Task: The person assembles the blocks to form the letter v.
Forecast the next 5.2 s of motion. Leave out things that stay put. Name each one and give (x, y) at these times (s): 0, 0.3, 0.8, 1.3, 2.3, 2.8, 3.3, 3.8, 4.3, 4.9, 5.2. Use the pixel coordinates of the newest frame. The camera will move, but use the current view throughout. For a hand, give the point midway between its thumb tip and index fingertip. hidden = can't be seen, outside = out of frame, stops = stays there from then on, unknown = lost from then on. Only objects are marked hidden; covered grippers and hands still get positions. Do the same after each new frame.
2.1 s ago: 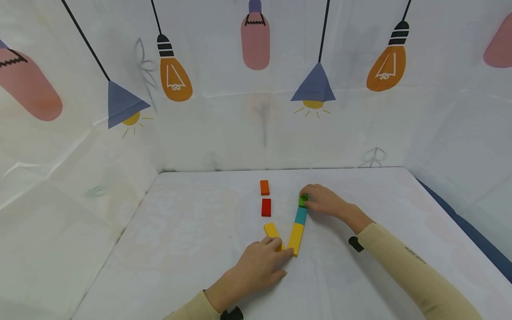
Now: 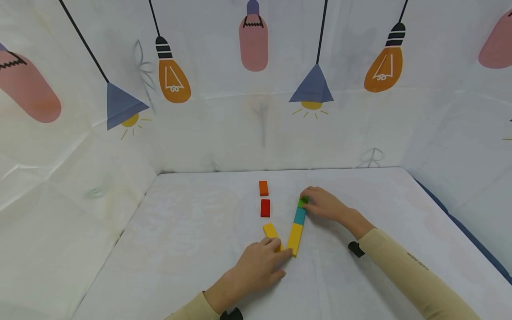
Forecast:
left hand: (291, 267) (291, 266) (291, 266) (291, 266) (291, 267) (291, 267) (292, 266) (291, 267) (294, 265) (286, 248) (280, 237)

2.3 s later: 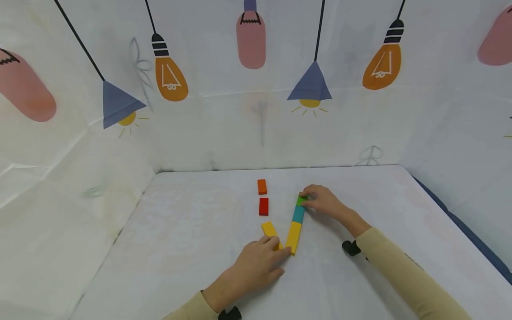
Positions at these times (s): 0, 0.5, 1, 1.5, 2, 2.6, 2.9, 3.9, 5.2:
left hand: (290, 265) (290, 265) (290, 265) (290, 266) (292, 263) (284, 247) (279, 236) (265, 213) (267, 210)

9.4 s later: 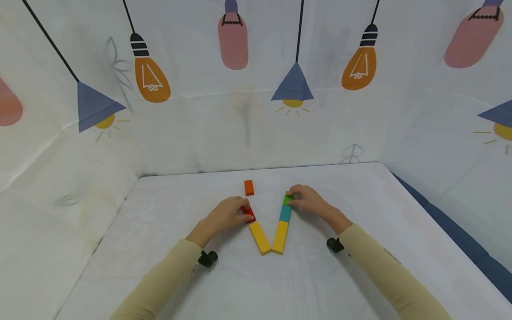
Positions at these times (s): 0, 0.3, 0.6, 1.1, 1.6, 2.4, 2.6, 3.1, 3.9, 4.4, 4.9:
left hand: (251, 218) (249, 218) (250, 219) (252, 220) (252, 220) (251, 220) (251, 220) (251, 217) (250, 210) (246, 200) (245, 192)

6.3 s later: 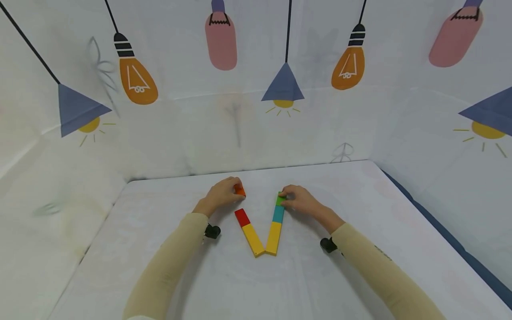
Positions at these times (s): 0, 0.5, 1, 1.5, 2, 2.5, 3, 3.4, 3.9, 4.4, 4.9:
orange block: (240, 190) (238, 190) (238, 191) (236, 192) (235, 195) (234, 199) stops
left hand: (242, 196) (240, 196) (240, 195) (239, 198) (239, 200) (238, 204) stops

